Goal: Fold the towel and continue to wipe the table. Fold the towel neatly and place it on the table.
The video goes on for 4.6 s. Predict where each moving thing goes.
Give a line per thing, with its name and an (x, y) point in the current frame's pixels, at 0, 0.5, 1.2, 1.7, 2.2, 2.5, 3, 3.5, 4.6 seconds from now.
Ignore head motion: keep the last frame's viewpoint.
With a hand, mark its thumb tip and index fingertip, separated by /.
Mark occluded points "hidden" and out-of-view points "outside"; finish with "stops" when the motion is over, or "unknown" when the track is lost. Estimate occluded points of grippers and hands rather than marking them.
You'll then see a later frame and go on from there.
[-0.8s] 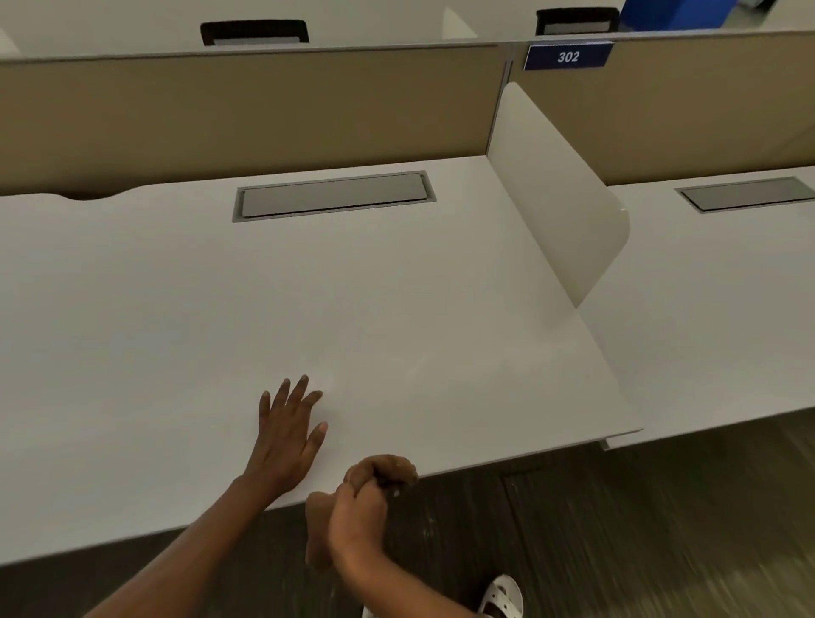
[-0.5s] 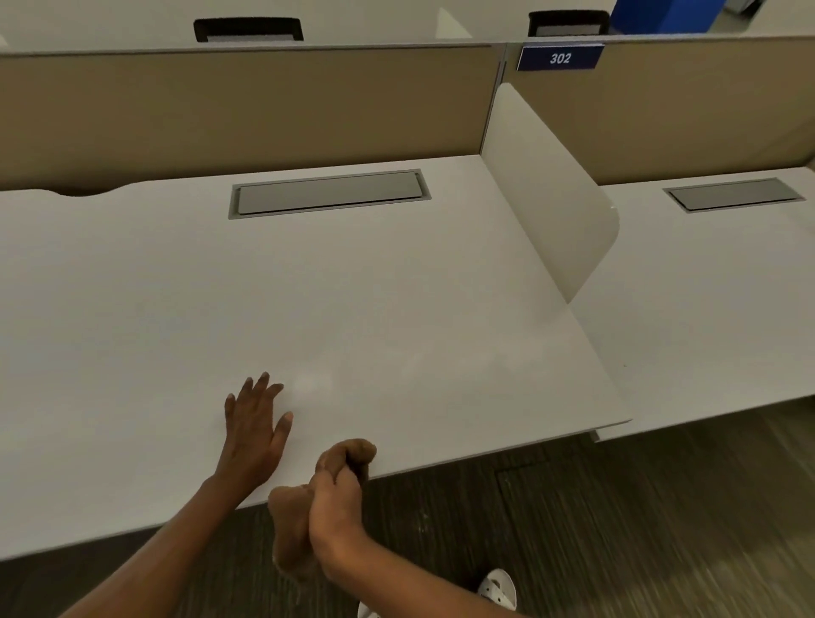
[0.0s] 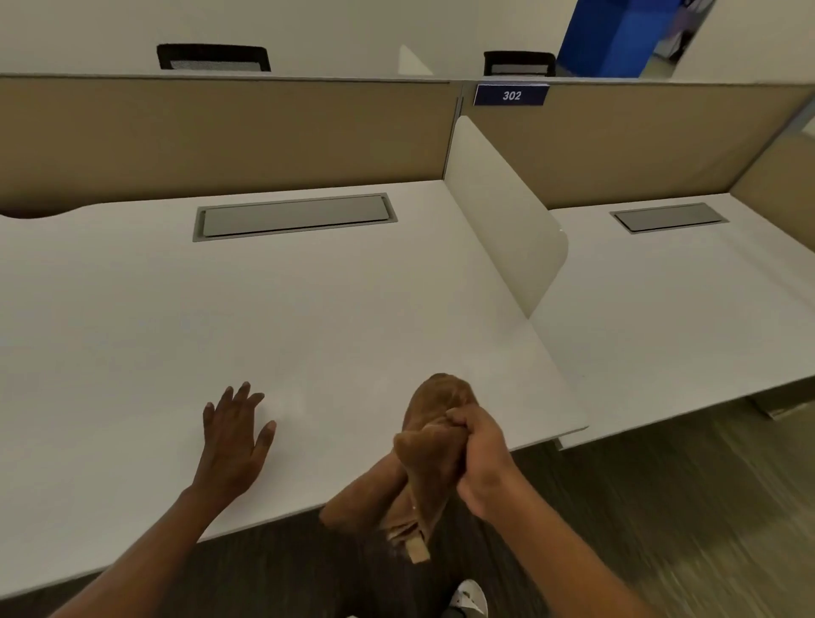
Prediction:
brown towel: (418, 465) (528, 389) (414, 346) (360, 352) (354, 385) (372, 386) (376, 366) (399, 376) (384, 334)
left hand: (269, 422)/(261, 400) (269, 419)/(247, 408) (264, 418)/(245, 412) (259, 416)/(245, 410) (283, 435)/(260, 416) (321, 463)/(316, 394) (371, 357)/(366, 330) (394, 329)/(407, 323) (369, 259)/(366, 261)
right hand: (447, 410)/(422, 424) (463, 376)/(479, 352) (338, 338)/(351, 315) (287, 382)/(285, 351) (295, 453)/(280, 424) (330, 426)/(323, 432) (405, 312)/(384, 316) (465, 310)/(423, 330) (404, 315)/(398, 315)

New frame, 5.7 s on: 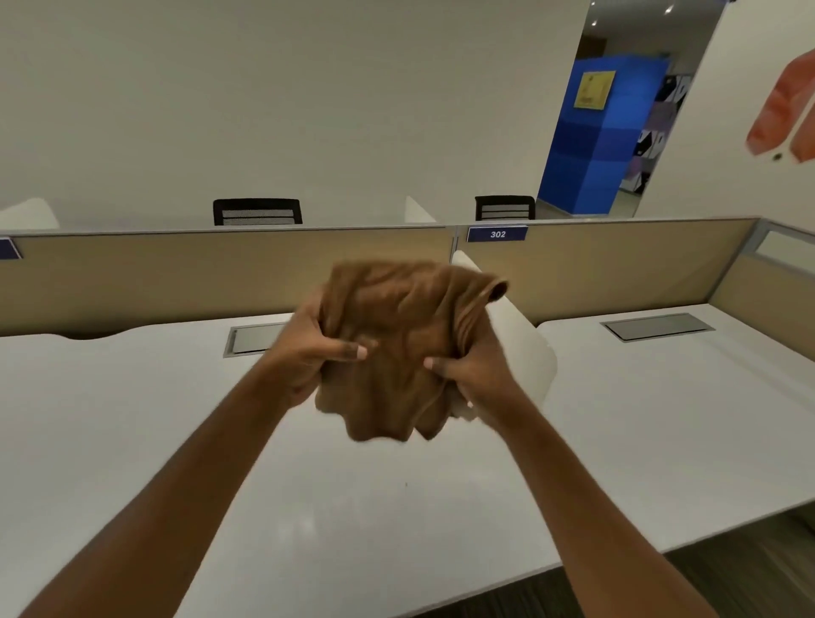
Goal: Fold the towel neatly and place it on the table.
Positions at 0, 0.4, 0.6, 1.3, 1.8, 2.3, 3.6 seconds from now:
brown towel: (397, 347) (404, 369) (396, 380) (397, 396) (412, 419) (425, 414) (438, 359)
left hand: (368, 361)/(364, 295) (350, 345)/(362, 338) (342, 342)/(357, 345) (346, 360)/(363, 357) (347, 375)/(366, 389) (415, 397)/(400, 397) (422, 380)/(415, 365)
right hand: (421, 364)/(445, 305) (455, 328)/(435, 328) (462, 335)/(444, 341) (460, 366)/(451, 377) (468, 384)/(448, 395) (476, 364)/(450, 386) (467, 353)/(464, 356)

